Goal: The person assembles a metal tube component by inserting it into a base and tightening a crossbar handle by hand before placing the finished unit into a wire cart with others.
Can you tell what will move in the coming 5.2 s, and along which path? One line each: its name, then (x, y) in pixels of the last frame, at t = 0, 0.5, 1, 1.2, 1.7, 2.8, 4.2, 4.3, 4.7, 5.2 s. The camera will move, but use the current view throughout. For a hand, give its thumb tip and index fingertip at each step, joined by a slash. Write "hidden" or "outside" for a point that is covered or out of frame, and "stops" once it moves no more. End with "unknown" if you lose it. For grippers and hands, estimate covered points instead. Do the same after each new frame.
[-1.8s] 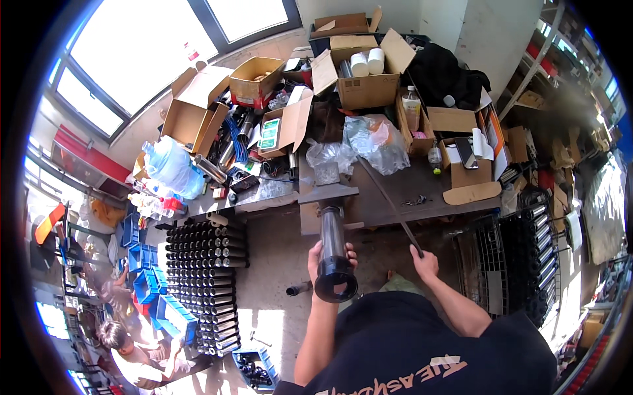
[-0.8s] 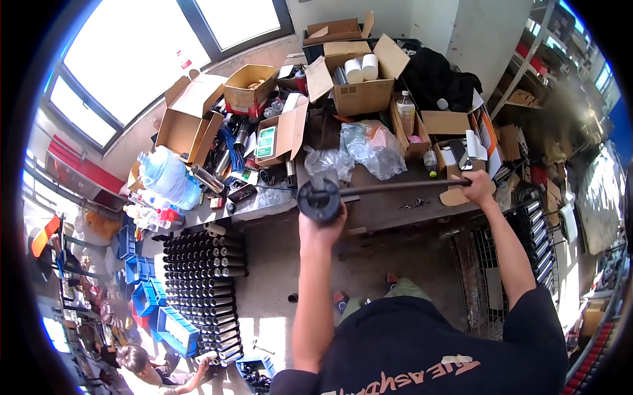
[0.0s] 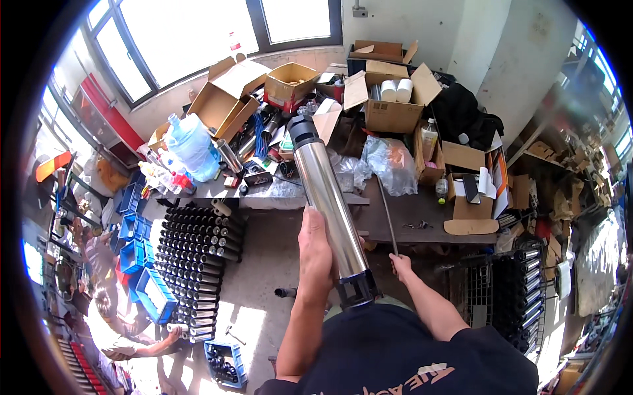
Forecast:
steel tube with black end caps: (331, 212) (328, 225) (332, 220) (336, 216) (316, 220) (305, 200) (544, 279) (542, 276) (536, 269) (535, 263)
left hand: (309, 210)/(341, 212) (302, 216)/(345, 217) (312, 215)/(345, 209) (312, 212)/(349, 211) (288, 218)/(330, 199) (341, 253)/(324, 222) (459, 302)/(457, 287) (457, 301)/(453, 285) (439, 299)/(434, 292) (322, 324)/(315, 326)
right hand: (390, 254)/(392, 260) (402, 280)/(406, 280) (406, 300)/(411, 297) (399, 291)/(404, 288) (409, 300)/(414, 299) (399, 276)/(400, 275) (535, 276)/(530, 283) (536, 271)/(530, 280) (527, 270)/(533, 278) (525, 261)/(528, 270)

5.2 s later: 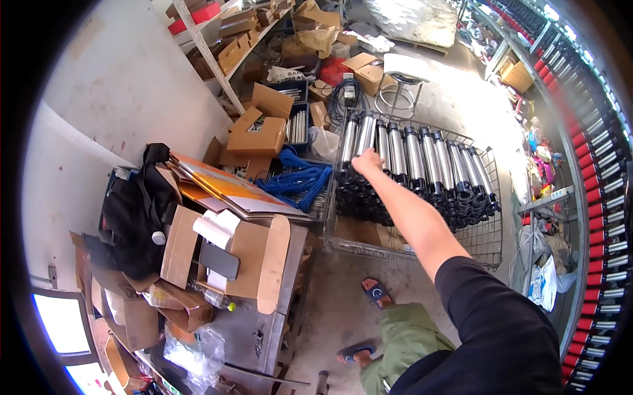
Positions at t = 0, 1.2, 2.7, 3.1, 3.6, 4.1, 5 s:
long dark metal rod: (262, 375) hidden outside outside hidden outside outside
left hand: outside (323, 392)/outside outside outside outside outside outside
right hand: (354, 160)/(370, 154) (321, 326)/(319, 311) (350, 378)/(366, 370) outside outside outside outside/(160, 384)

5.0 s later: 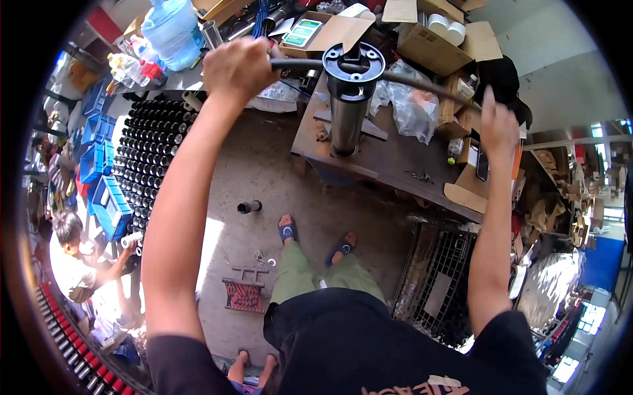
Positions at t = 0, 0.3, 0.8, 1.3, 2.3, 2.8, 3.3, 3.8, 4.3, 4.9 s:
steel tube with black end caps: (349, 107) (349, 107) (349, 107) (390, 107) (488, 209) (403, 198) (368, 164) (376, 152) (372, 153) (386, 156)
long dark metal rod: (381, 75) (403, 84) (412, 101) (468, 177) (396, 167) stops
left hand: (275, 52)/(257, 61) (300, 28)/(283, 39) (322, 28)/(307, 19) (363, 92)/(377, 93) (398, 257)/(463, 248) (354, 187)/(430, 164) (343, 148)/(384, 175) (326, 139)/(383, 139) (342, 126)/(379, 151) (343, 124)/(403, 144)
right hand: (476, 86)/(476, 94) (500, 126)/(493, 139) (493, 178)/(485, 190) (498, 221)/(492, 228) (392, 215)/(388, 216) (396, 259)/(392, 262) (381, 250)/(380, 253) (376, 242)/(378, 246) (384, 253)/(386, 257) (379, 248)/(381, 252)

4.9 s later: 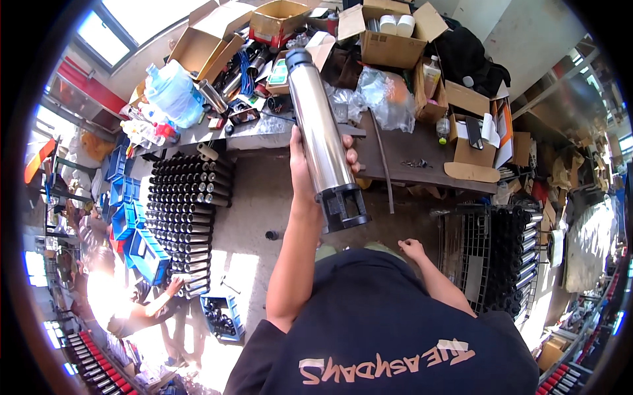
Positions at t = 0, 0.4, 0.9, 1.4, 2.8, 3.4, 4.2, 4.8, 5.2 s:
steel tube with black end caps: (321, 136) (317, 123) (312, 132) (318, 151) (494, 230) (535, 233) hidden hidden hidden
steel tube with black end caps: (272, 235) (272, 235) (272, 235) (272, 235) (272, 235) (272, 235) (272, 235) (275, 229) (249, 225)
long dark metal rod: (384, 160) (384, 160) (384, 160) (384, 160) (384, 160) hidden hidden hidden (399, 166)
left hand: (292, 129)/(338, 126) (291, 126)/(340, 126) (283, 128)/(334, 134) (291, 146)/(335, 154) (478, 252)/(483, 230) (446, 229)/(439, 229) (300, 270)/(296, 272) (280, 235)/(278, 243) (265, 228)/(248, 213)
right hand: (398, 242)/(402, 246) (399, 250)/(404, 253) (396, 245)/(400, 248) (400, 247)/(404, 249) (519, 216)/(517, 210) (526, 229)/(529, 241) (472, 255)/(474, 256) (406, 195)/(405, 201) (418, 219)/(419, 228)

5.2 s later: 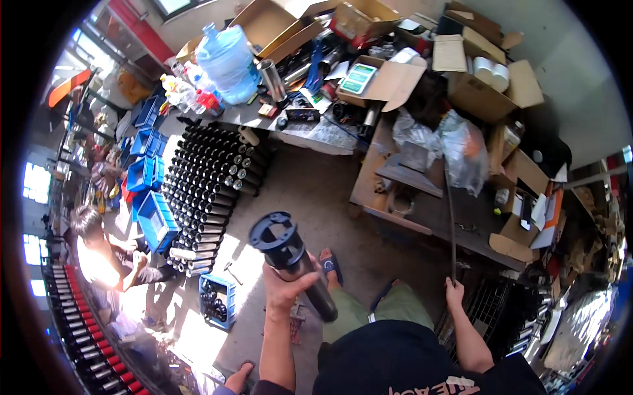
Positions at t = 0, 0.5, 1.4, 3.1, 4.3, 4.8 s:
steel tube with black end caps: (297, 269) (405, 162) (434, 174) (443, 189) (421, 176) (411, 176)
long dark metal rod: (452, 225) (455, 270) (471, 251) (493, 192) (374, 243) (359, 130)
left hand: (315, 278)/(298, 251) (421, 125)/(409, 121) (452, 182)/(441, 159) (480, 191)/(460, 170) (449, 170)/(402, 156) (542, 157)/(551, 169)
right hand: (448, 278)/(446, 286) (446, 316)/(445, 325) (459, 318)/(457, 328) (508, 100)/(506, 91) (474, 328)/(479, 333) (311, 99)/(309, 92)

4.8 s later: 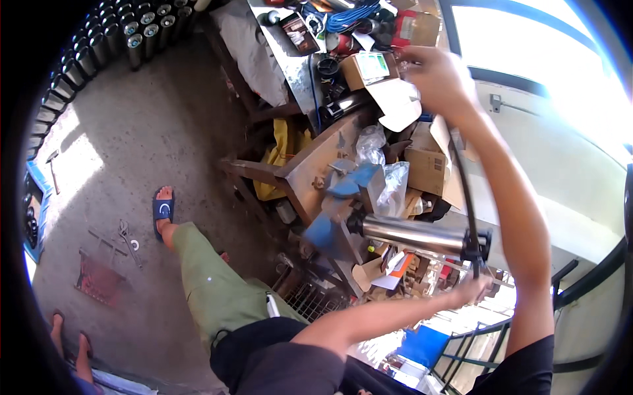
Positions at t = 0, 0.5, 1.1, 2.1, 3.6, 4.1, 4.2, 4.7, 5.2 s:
steel tube with black end caps: (417, 235) (417, 235) (417, 235) (417, 235) (464, 322) (419, 279) (422, 278) (433, 266) (420, 278)
long dark metal rod: (469, 202) (456, 232) (447, 230) (441, 258) (408, 303) stops
left hand: (488, 278)/(484, 284) (467, 302)/(456, 299) (481, 157)/(477, 138) (441, 182)/(431, 177) (466, 357)/(451, 344) (441, 289)/(425, 294) (449, 287)/(429, 292) (457, 291)/(449, 279) (448, 288)/(431, 297)
right hand: (413, 79)/(410, 65) (456, 167)/(453, 169) (450, 265)/(437, 262) (437, 298)/(421, 300) (289, 280)/(284, 282) (271, 305)/(266, 309) (273, 300)/(268, 303) (275, 296)/(272, 297) (271, 301)/(269, 301)

